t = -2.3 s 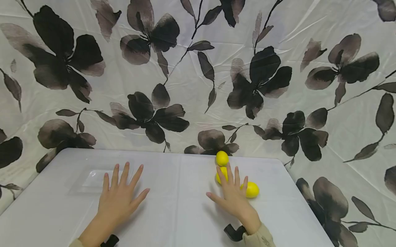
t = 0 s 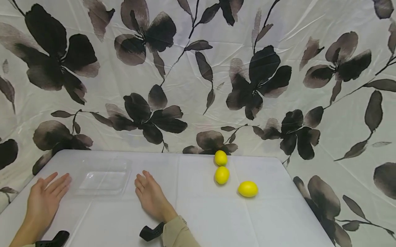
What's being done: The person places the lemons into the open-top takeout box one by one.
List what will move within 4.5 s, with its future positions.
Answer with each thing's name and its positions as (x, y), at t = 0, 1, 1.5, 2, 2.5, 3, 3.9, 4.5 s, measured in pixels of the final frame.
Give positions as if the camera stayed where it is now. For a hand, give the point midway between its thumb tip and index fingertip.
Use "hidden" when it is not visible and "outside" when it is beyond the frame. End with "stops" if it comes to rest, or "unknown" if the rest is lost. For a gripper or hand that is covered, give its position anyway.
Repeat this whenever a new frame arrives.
clear plastic takeout box: (101, 178) (100, 180) (105, 182) (114, 181) (125, 183) (143, 189) (170, 191) (182, 190)
left hand: (48, 172) (71, 176) (73, 176) (83, 173) (98, 171) (117, 173) (150, 167) (164, 167)
right hand: (140, 172) (123, 184) (130, 183) (136, 185) (141, 190) (156, 200) (167, 209) (174, 209)

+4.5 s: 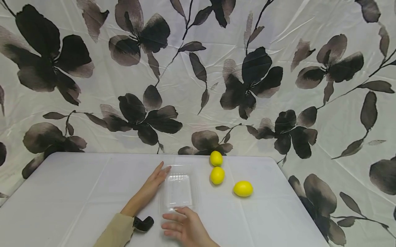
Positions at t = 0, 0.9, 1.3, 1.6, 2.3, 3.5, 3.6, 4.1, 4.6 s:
left hand: (160, 166) (160, 168) (159, 167) (156, 167) (167, 190) unknown
right hand: (170, 207) (167, 211) (169, 210) (186, 196) (238, 172) (233, 181) (232, 181) (231, 181) (235, 183)

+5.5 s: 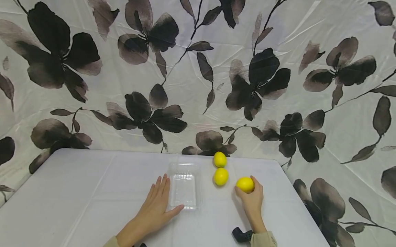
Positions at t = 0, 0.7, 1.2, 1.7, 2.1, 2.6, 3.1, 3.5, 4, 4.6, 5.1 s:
yellow lemon: (245, 185) (231, 170) (204, 162) (183, 172) (179, 178) (179, 179) (183, 180) stops
right hand: (238, 181) (224, 165) (196, 160) (176, 170) (173, 175) (175, 173) (178, 171) (193, 165) (214, 163) (213, 173) (212, 175)

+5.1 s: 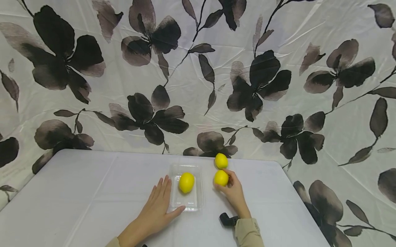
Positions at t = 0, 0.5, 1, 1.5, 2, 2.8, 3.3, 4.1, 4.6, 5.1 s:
yellow lemon: (221, 178) (220, 180) (215, 175) (202, 177) (194, 184) (191, 185) (191, 186) (190, 190) stops
right hand: (213, 176) (211, 177) (208, 172) (195, 174) (186, 180) (184, 184) (183, 186) (182, 188) (183, 181) (206, 157)

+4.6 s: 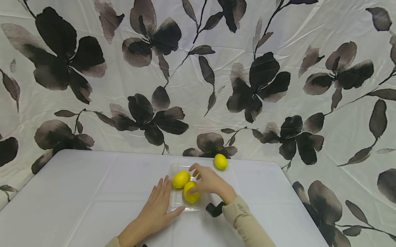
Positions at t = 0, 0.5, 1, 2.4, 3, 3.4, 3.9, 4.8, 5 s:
yellow lemon: (220, 162) (220, 162) (220, 160) (220, 167) (220, 179) (220, 179) (217, 169) (190, 181) (186, 186)
right hand: (183, 180) (206, 157) (218, 156) (214, 165) (214, 177) (214, 177) (211, 168) (182, 181) (179, 184)

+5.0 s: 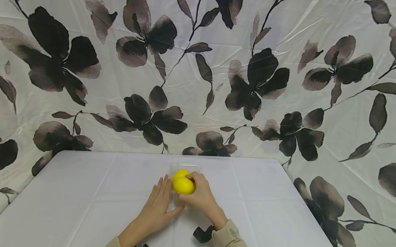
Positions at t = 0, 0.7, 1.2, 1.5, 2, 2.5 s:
yellow lemon: (184, 186) (180, 195) stops
right hand: (177, 184) (171, 193) (172, 192) stops

